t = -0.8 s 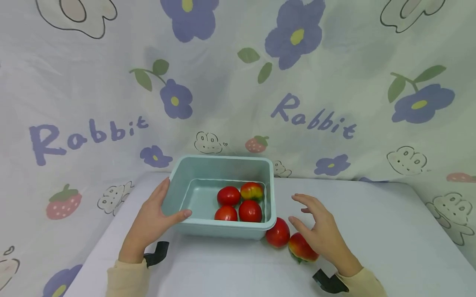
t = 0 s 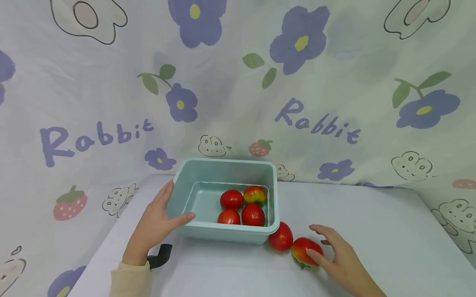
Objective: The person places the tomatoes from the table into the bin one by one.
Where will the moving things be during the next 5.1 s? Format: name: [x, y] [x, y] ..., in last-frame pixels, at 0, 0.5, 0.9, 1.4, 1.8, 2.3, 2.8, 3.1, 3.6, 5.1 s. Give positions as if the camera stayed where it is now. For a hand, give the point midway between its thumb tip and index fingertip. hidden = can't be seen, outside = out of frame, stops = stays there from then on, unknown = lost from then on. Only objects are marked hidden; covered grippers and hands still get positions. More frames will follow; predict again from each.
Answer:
red and yellow tomato: [306, 252] [306, 252] [308, 253] [312, 248] [314, 242] [312, 228] [300, 210] [293, 203] [277, 192] [249, 215]
right hand: [300, 241] [304, 253] [303, 257] [308, 254] [312, 247] [311, 230] [300, 215] [291, 209] [276, 197] [259, 196]

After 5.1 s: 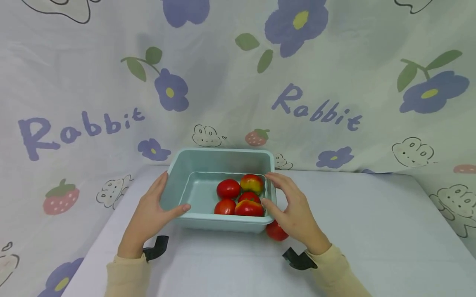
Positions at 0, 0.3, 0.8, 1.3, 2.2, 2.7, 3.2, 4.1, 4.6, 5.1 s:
red tomato with yellow end: [277, 229] [277, 229] [277, 229] [277, 229] [277, 229] [277, 229] [279, 226] [289, 212] [294, 201] [296, 190]
right hand: [256, 189] [266, 185] [273, 182] [270, 188] [265, 205] [264, 215] [265, 216] [278, 203] [286, 194] [290, 184]

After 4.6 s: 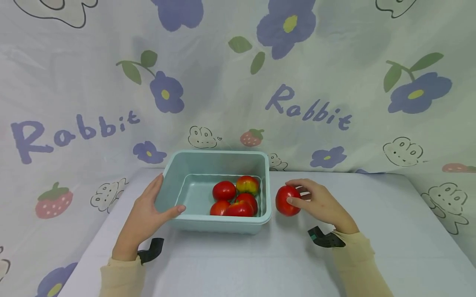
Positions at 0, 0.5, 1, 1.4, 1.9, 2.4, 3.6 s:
red tomato with yellow end: [289, 200] [290, 190] [291, 177] [286, 173] [272, 173] [261, 176] [251, 178]
right hand: [280, 194] [284, 183] [289, 172] [284, 169] [271, 170] [260, 175] [248, 182]

